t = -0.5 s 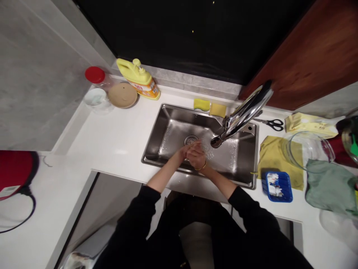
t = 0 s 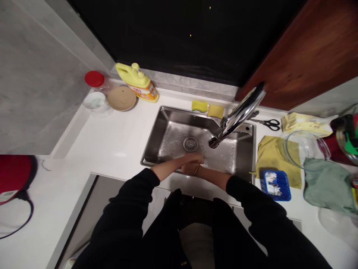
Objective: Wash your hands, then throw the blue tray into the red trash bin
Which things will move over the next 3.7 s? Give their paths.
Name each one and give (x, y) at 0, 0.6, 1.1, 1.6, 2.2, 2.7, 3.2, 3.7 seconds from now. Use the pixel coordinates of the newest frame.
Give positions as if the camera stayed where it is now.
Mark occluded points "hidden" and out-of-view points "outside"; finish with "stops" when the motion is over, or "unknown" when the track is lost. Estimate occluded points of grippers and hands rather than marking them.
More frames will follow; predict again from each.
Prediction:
yellow dishcloth: (195, 159) (201, 162) (233, 164) (309, 158) (255, 96) (245, 111) stops

